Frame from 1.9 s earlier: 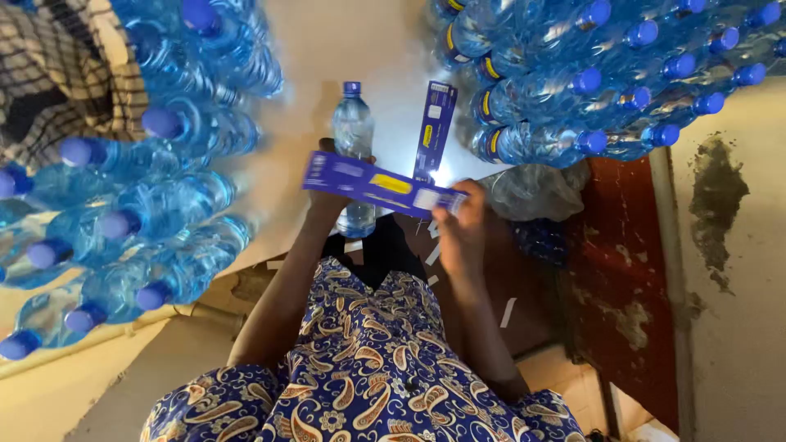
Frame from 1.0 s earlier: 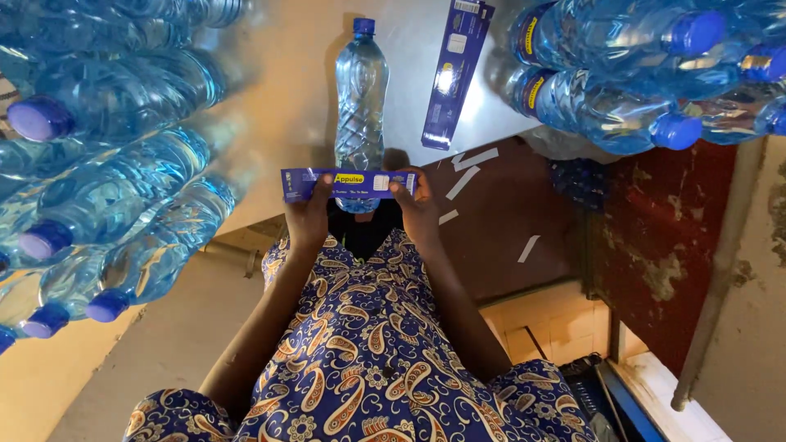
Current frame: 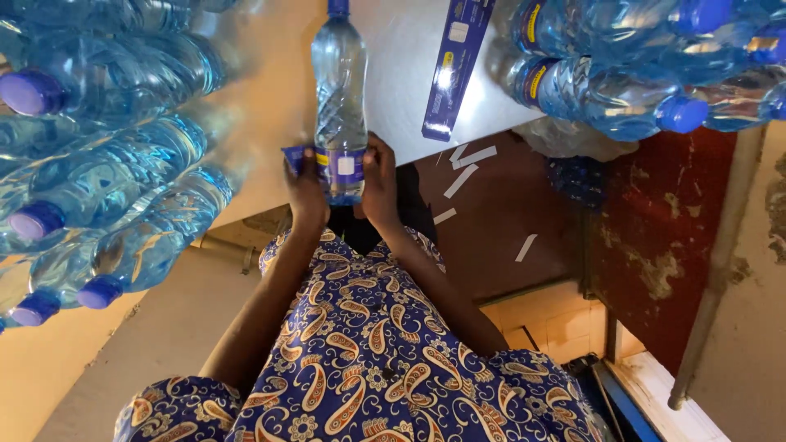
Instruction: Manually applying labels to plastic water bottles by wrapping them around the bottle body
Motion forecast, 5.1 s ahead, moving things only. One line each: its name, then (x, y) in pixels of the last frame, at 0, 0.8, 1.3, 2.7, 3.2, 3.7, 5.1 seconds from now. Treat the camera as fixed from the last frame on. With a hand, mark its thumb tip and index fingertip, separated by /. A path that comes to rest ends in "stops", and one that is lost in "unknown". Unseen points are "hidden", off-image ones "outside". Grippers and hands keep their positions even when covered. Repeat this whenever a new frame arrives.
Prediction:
clear water bottle with blue cap: (340, 104) (345, 130) (441, 154) (585, 102) stops
purple bottle label: (334, 165) (335, 174) (388, 208) hidden hidden hidden hidden
purple bottle label: hidden hidden hidden (444, 67) (438, 58) (439, 116) (501, 190)
left hand: (314, 140)/(292, 148) (310, 153)/(307, 153) (413, 247)/(383, 165) (444, 57)/(425, 53) (438, 95)/(441, 44) (454, 104)/(450, 88) (360, 114)/(348, 120)
right hand: (369, 151)/(368, 133) (384, 94)/(326, 93) (428, 195)/(425, 131) (487, 147)/(517, 138) (449, 59)/(452, 53) (477, 110)/(474, 109) (550, 266)/(555, 261)

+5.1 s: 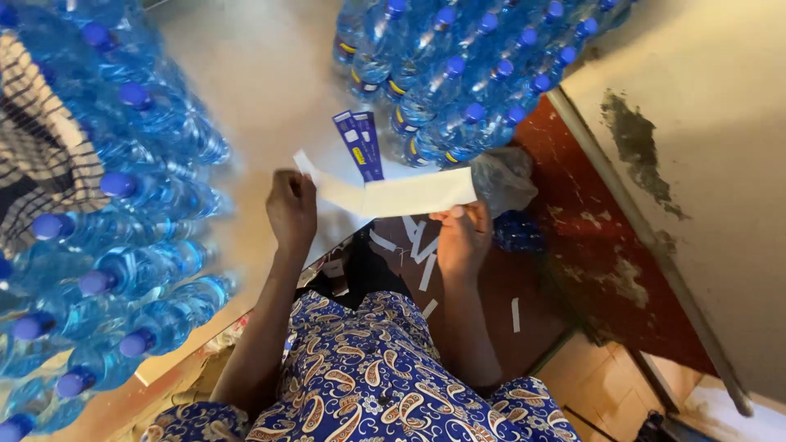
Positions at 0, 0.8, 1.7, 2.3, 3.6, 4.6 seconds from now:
clear water bottle with blue cap: hidden hidden hidden hidden (183, 302) (306, 187)
purple bottle label: (415, 194) (479, 253) (423, 232) (505, 289) hidden (296, 187)
left hand: (305, 175)/(299, 182) (496, 258)/(493, 249) (449, 224)/(405, 206) (549, 288)/(537, 275) (238, 314)/(221, 321) (327, 208)/(287, 202)
right hand: (454, 205)/(457, 202) (496, 251)/(483, 247) (471, 320)/(469, 316) (643, 303)/(660, 274) (609, 255)/(630, 239) (346, 194)/(355, 177)

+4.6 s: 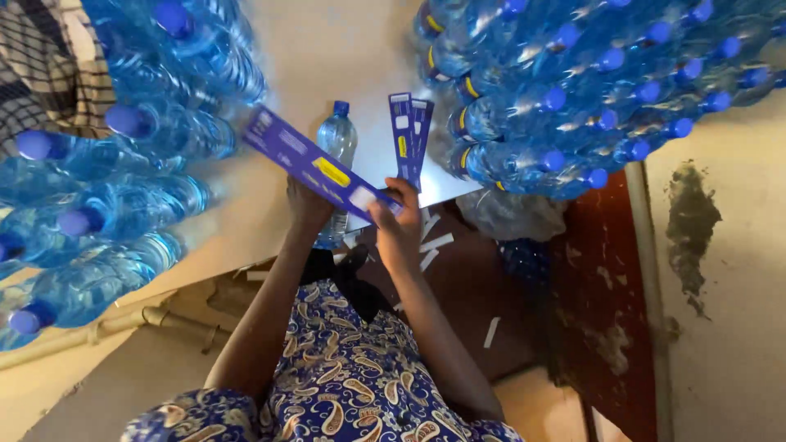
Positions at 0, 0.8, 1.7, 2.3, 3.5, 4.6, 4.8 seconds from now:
clear water bottle with blue cap: (334, 166) (336, 166) (336, 166) (315, 171) (322, 184) (437, 149) (440, 93)
purple bottle label: (324, 168) (323, 226) (322, 215) (305, 217) (307, 225) hidden hidden
left hand: (349, 195)/(309, 173) (318, 211)/(311, 209) (316, 204)/(312, 209) (292, 195)/(278, 198) (308, 203)/(293, 207) (445, 175)/(426, 134) (455, 124)/(436, 74)
right hand: (374, 202)/(390, 183) (358, 232)/(364, 228) (360, 211)/(368, 208) (338, 209)/(338, 198) (353, 148)/(290, 150) (462, 196)/(480, 181) (389, 176)/(421, 164)

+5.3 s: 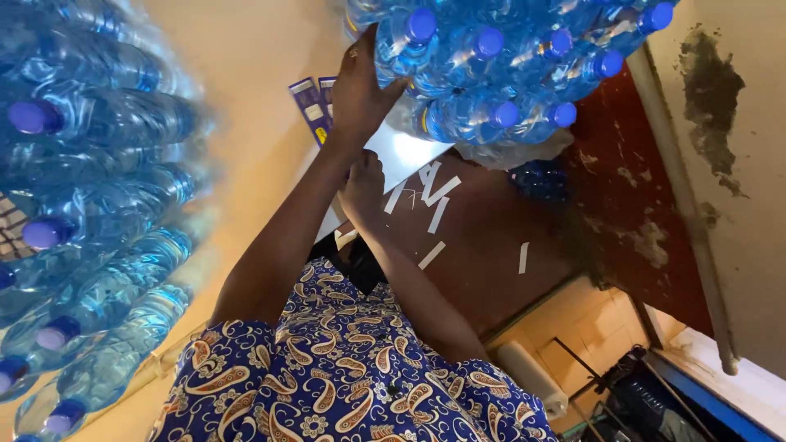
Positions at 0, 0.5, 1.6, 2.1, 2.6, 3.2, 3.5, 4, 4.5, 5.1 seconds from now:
clear water bottle with blue cap: (403, 44) (408, 62) hidden hidden hidden hidden hidden hidden hidden hidden
clear water bottle with blue cap: hidden hidden hidden hidden hidden hidden hidden (124, 275) (253, 224) (288, 200)
purple bottle label: (314, 117) (357, 140) (425, 263) (546, 306) (492, 318) (342, 250) (302, 235) (305, 268) (307, 292) (301, 253)
left hand: (415, 76)/(377, 23) (294, 115)/(275, 100) (453, 295)/(435, 267) (320, 206)/(318, 210) (514, 322)/(509, 302) (294, 292)/(284, 290) (374, 293)/(347, 283) (179, 260)/(103, 306) (289, 227)/(246, 230) (290, 252)/(287, 251)
right hand: (348, 175)/(353, 155) (362, 164)/(369, 176) (438, 272)/(433, 257) (603, 318)/(614, 308) (518, 311)/(514, 305) (475, 259)/(473, 265) (405, 280)/(382, 259) (384, 276)/(380, 273) (356, 256)/(358, 249) (334, 227)/(340, 228)

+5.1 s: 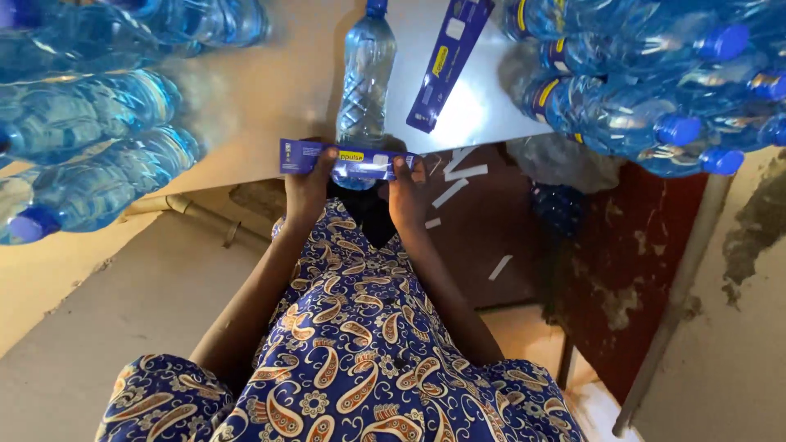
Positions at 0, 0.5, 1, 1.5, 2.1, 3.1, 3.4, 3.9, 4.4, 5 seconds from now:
clear water bottle with blue cap: (365, 96) (365, 96) (360, 98) (332, 104) (368, 143) (549, 68) (551, 73) (551, 75) (551, 75) hidden
purple bottle label: (350, 161) (349, 154) (349, 151) (327, 154) (348, 198) hidden hidden hidden hidden hidden
purple bottle label: hidden hidden hidden hidden hidden (452, 55) (452, 55) (426, 62) (428, 100) (518, 218)
left hand: (337, 154)/(332, 151) (342, 141)/(334, 136) (340, 131)/(335, 129) (313, 140)/(326, 135) (329, 169)/(332, 178) (527, 98)/(543, 38) (512, 101)/(513, 41) (402, 56)/(384, 32) (399, 50)/(409, 58) (526, 178)/(513, 150)
right hand: (398, 149)/(401, 154) (395, 145)/(397, 153) (381, 143)/(380, 150) (349, 154)/(353, 123) (417, 111)/(354, 103) (537, 150)/(554, 128) (446, 95)/(448, 85) (429, 101)/(448, 90) (441, 131)/(426, 127) (532, 188)/(521, 186)

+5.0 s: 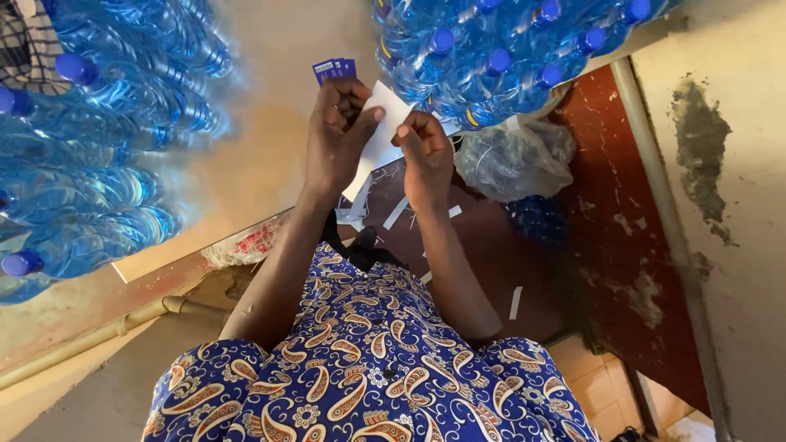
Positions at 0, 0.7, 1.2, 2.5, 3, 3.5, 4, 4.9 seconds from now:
purple bottle label: (378, 133) (451, 184) (456, 208) (423, 195) (431, 204) (348, 156) (320, 193) (569, 206)
left hand: (380, 110)/(365, 96) (429, 187)/(415, 166) (436, 186)/(431, 191) (410, 166)/(397, 158) (418, 191)/(407, 189) (380, 189)/(352, 188) (320, 219)/(307, 207) (182, 258)/(138, 273)
right hand: (403, 128)/(401, 135) (460, 175)/(456, 182) (463, 213)/(463, 208) (495, 233)/(488, 232) (464, 220)/(457, 214) (396, 231)/(405, 198) (329, 219)/(326, 206) (614, 207)/(634, 195)

